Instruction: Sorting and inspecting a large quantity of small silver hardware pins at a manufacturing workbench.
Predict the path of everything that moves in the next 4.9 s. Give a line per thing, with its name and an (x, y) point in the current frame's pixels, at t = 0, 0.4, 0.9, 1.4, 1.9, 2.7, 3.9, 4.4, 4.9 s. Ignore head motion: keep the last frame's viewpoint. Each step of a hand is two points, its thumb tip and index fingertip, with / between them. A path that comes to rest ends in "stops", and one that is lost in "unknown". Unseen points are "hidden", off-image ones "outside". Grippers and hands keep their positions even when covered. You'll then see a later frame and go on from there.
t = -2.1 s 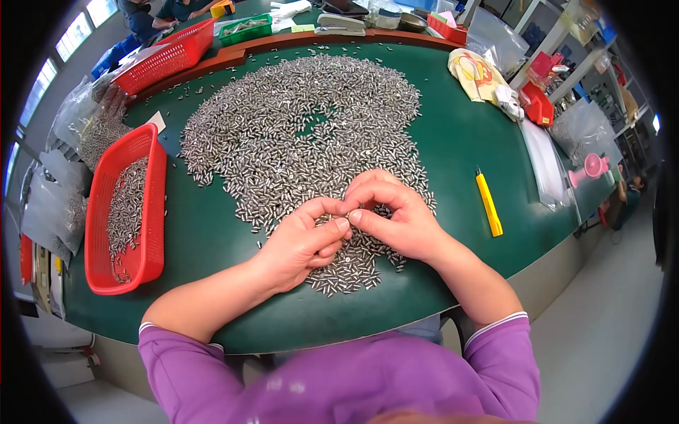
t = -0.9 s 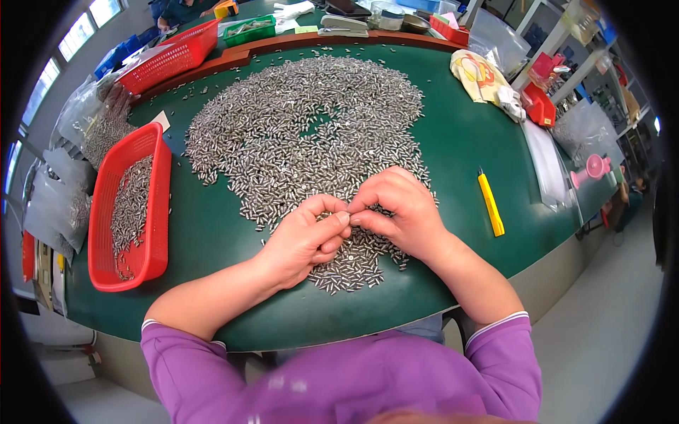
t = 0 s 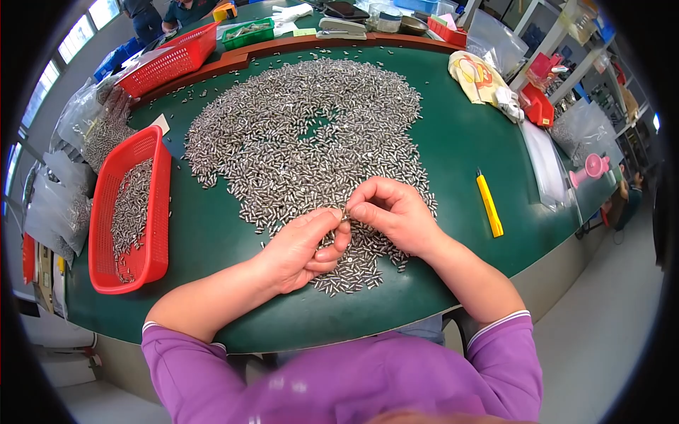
small silver pin: (345, 213) (341, 216) (346, 215) (354, 202) hidden hidden hidden hidden hidden
right hand: (354, 207)/(350, 205) (350, 219)/(353, 212) (352, 213)/(353, 205) (359, 200)/(360, 195) (455, 128)/(460, 114) (358, 213)/(357, 206) (355, 230)/(351, 224) (355, 221)/(349, 215) (354, 214)/(352, 203)

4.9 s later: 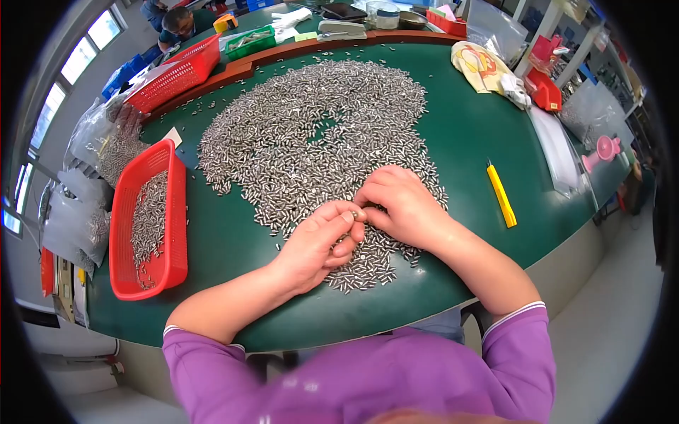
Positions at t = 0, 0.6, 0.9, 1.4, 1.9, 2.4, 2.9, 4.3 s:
handful of small silver pins: (342, 237) (337, 235) (341, 242) (339, 246) (338, 238) (336, 233) (338, 221) (336, 221)
right hand: (367, 213)/(364, 202) (367, 218)/(365, 209) (372, 201)/(373, 191) (367, 224)/(369, 209) (368, 215)/(356, 189) (367, 208)/(371, 202) (366, 205)/(362, 197) (371, 207)/(354, 181)

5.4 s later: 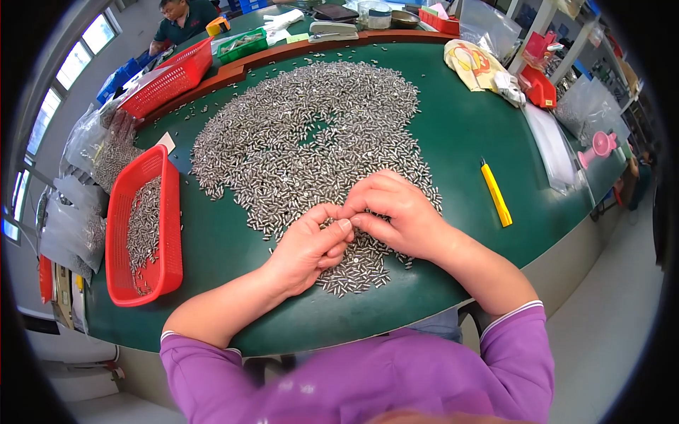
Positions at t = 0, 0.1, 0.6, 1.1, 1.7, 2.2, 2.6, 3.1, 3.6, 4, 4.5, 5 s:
handful of small silver pins: (328, 225) (326, 222) (328, 237) (325, 223) (326, 223) (326, 232) (323, 243) (324, 241) (327, 238) (329, 225) (327, 233) (329, 225)
left hand: (345, 222)/(348, 217) (344, 221)/(348, 218) (336, 214)/(348, 215) (343, 219)/(349, 215) (341, 218)/(349, 214) (340, 214)/(356, 210) (340, 218)/(356, 211) (340, 216)/(343, 215) (336, 214)/(340, 214) (346, 223)/(350, 213) (332, 211)/(346, 215) (343, 219)/(348, 218)
right hand: (358, 217)/(354, 208) (362, 212)/(354, 198) (366, 204)/(366, 196) (359, 215)/(352, 203) (369, 199)/(367, 191) (369, 221)/(361, 208) (371, 210)/(368, 197) (373, 208)/(373, 201) (376, 214)/(373, 202) (358, 223)/(347, 214) (360, 218)/(357, 208) (356, 227)/(337, 206)

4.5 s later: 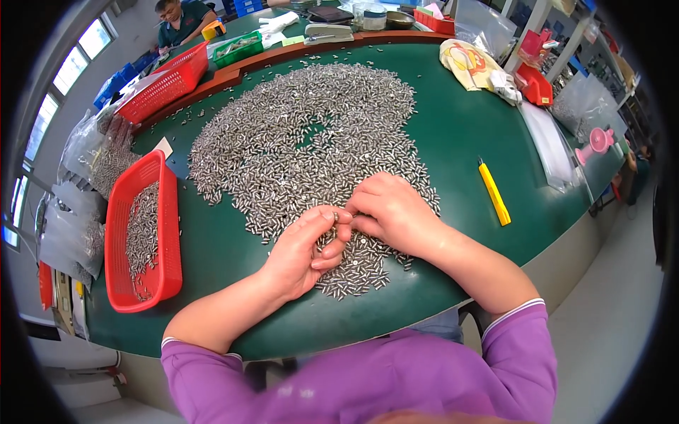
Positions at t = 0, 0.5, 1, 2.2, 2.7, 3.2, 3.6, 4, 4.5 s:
left hand: (330, 214)/(344, 217) (341, 222)/(346, 220) (329, 217)/(341, 220) (338, 221)/(345, 222) (341, 226)/(347, 220) (336, 217)/(348, 220) (336, 221)/(349, 219) (347, 228)/(348, 220) (323, 205)/(339, 224)
right hand: (358, 220)/(355, 211) (355, 229)/(335, 209) (360, 223)/(357, 212) (364, 222)/(354, 206) (360, 210)/(360, 202) (365, 218)/(360, 207) (363, 215)/(357, 201) (358, 226)/(341, 191) (368, 223)/(363, 214)

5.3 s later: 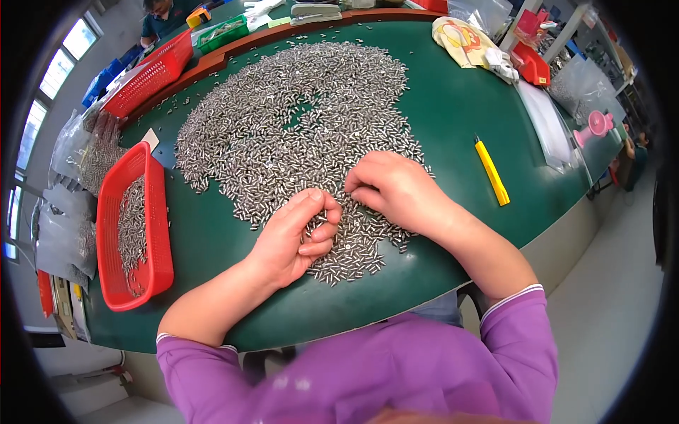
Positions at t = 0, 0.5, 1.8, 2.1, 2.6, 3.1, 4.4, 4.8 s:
left hand: (319, 195)/(329, 203) (336, 208)/(339, 206) (324, 205)/(337, 205) (318, 198)/(328, 201) (331, 202)/(334, 204) (320, 198)/(335, 203) (328, 200)/(336, 200) (320, 197)/(334, 200)
right hand: (360, 195)/(358, 187) (349, 207)/(335, 196) (353, 203)/(350, 195) (357, 207)/(351, 194) (350, 204)/(340, 192) (350, 211)/(345, 201) (345, 206)/(336, 192) (357, 202)/(354, 192)

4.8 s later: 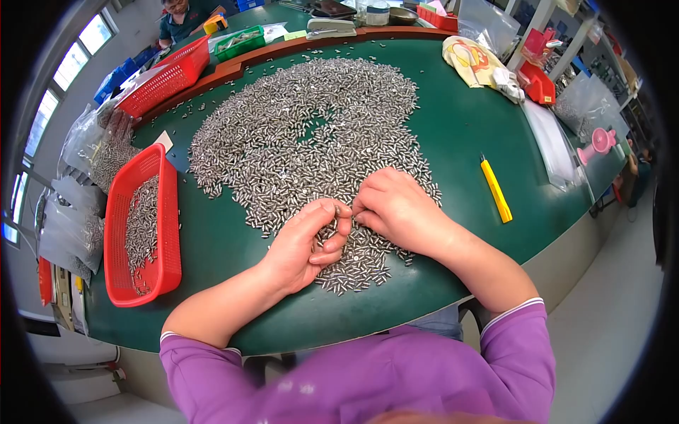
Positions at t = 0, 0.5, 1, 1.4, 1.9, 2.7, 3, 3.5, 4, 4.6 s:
left hand: (333, 208)/(345, 212) (342, 215)/(349, 217) (334, 215)/(346, 212) (340, 213)/(347, 212) (339, 211)/(347, 213) (341, 213)/(346, 210) (341, 213)/(349, 211) (336, 211)/(345, 214) (336, 219)/(341, 215) (352, 220)/(353, 219)
right hand: (367, 215)/(364, 205) (360, 216)/(354, 199) (361, 208)/(363, 197) (355, 222)/(361, 210) (368, 214)/(365, 201) (358, 215)/(357, 203) (359, 217)/(359, 203) (368, 211)/(365, 203) (362, 209)/(359, 201) (361, 231)/(345, 209)

